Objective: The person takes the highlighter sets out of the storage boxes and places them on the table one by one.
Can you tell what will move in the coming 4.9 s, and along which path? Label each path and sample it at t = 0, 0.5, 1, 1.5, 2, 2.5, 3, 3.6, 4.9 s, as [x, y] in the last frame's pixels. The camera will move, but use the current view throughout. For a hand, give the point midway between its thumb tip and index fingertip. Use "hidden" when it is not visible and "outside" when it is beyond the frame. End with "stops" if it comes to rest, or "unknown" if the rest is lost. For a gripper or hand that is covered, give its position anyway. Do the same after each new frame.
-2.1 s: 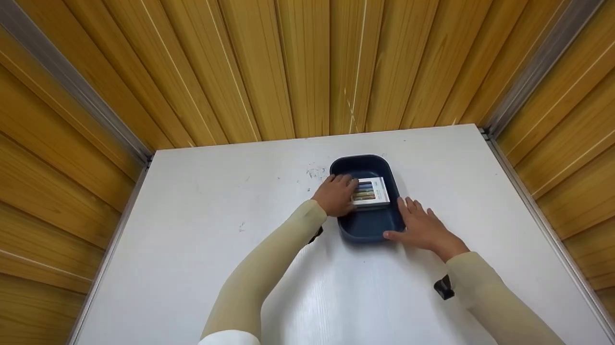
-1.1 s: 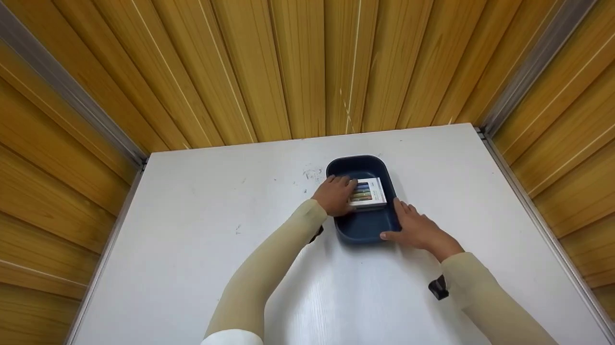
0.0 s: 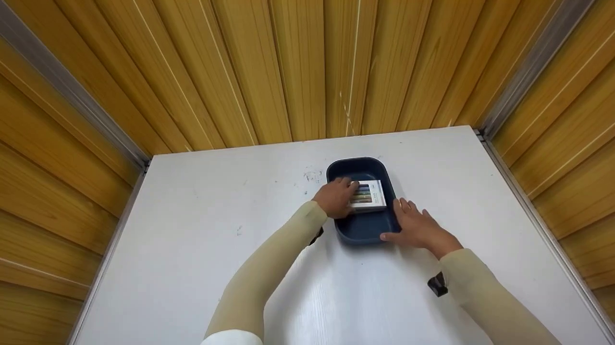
white highlighter set box: [362, 195] [363, 192] [363, 192] [359, 189] [350, 187] [342, 186] [337, 185] [331, 185] [324, 186]
left hand: [362, 200] [362, 198] [362, 197] [358, 194] [351, 192] [342, 191] [337, 191] [332, 192] [324, 192]

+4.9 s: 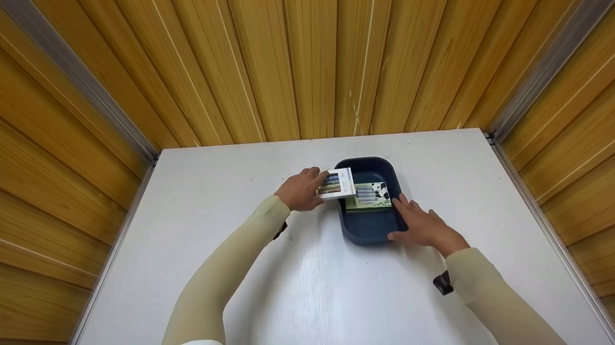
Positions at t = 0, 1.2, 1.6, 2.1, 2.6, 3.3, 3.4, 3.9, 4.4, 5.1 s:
white highlighter set box: [332, 184] [324, 187] [323, 187] [319, 189] [316, 190] [313, 196] [315, 197] stops
left hand: [332, 190] [326, 192] [324, 192] [319, 193] [315, 195] [312, 199] [313, 201] [316, 206] [321, 207] [321, 202]

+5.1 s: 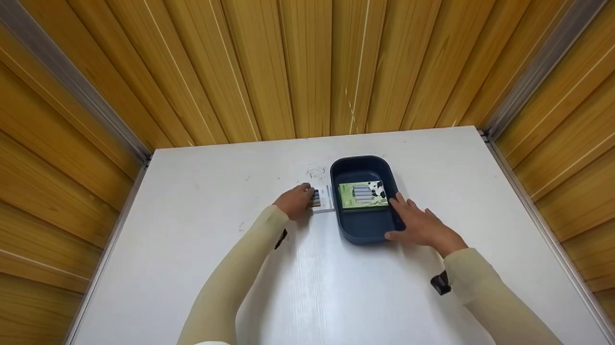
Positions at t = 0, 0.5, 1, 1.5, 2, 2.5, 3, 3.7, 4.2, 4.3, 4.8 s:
white highlighter set box: [314, 199] [314, 195] [314, 190] [314, 189] [313, 187] [312, 185] [312, 184] [312, 184] stops
left hand: [317, 202] [317, 198] [317, 193] [317, 192] [316, 190] [317, 188] [317, 187] stops

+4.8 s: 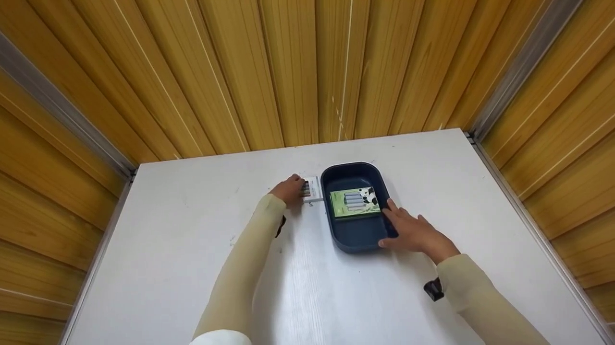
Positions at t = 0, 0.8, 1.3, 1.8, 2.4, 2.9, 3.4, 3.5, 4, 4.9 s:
left hand: [308, 192] [306, 193] [308, 193] [311, 190] [316, 188] [322, 187] [326, 188] [326, 188] [329, 190] [338, 192]

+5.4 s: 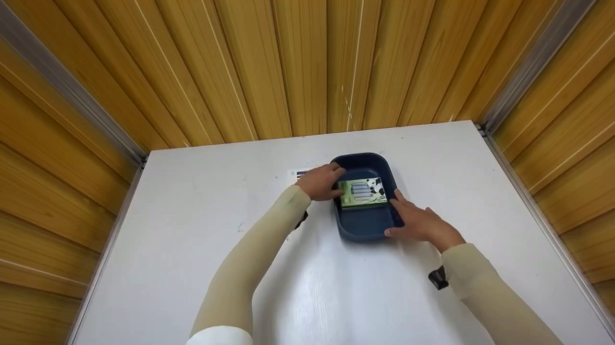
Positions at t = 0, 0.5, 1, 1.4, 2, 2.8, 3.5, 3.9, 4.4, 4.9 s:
left hand: [349, 186] [352, 188] [356, 191] [359, 192] [361, 195] [363, 198] [363, 199] [362, 197] stops

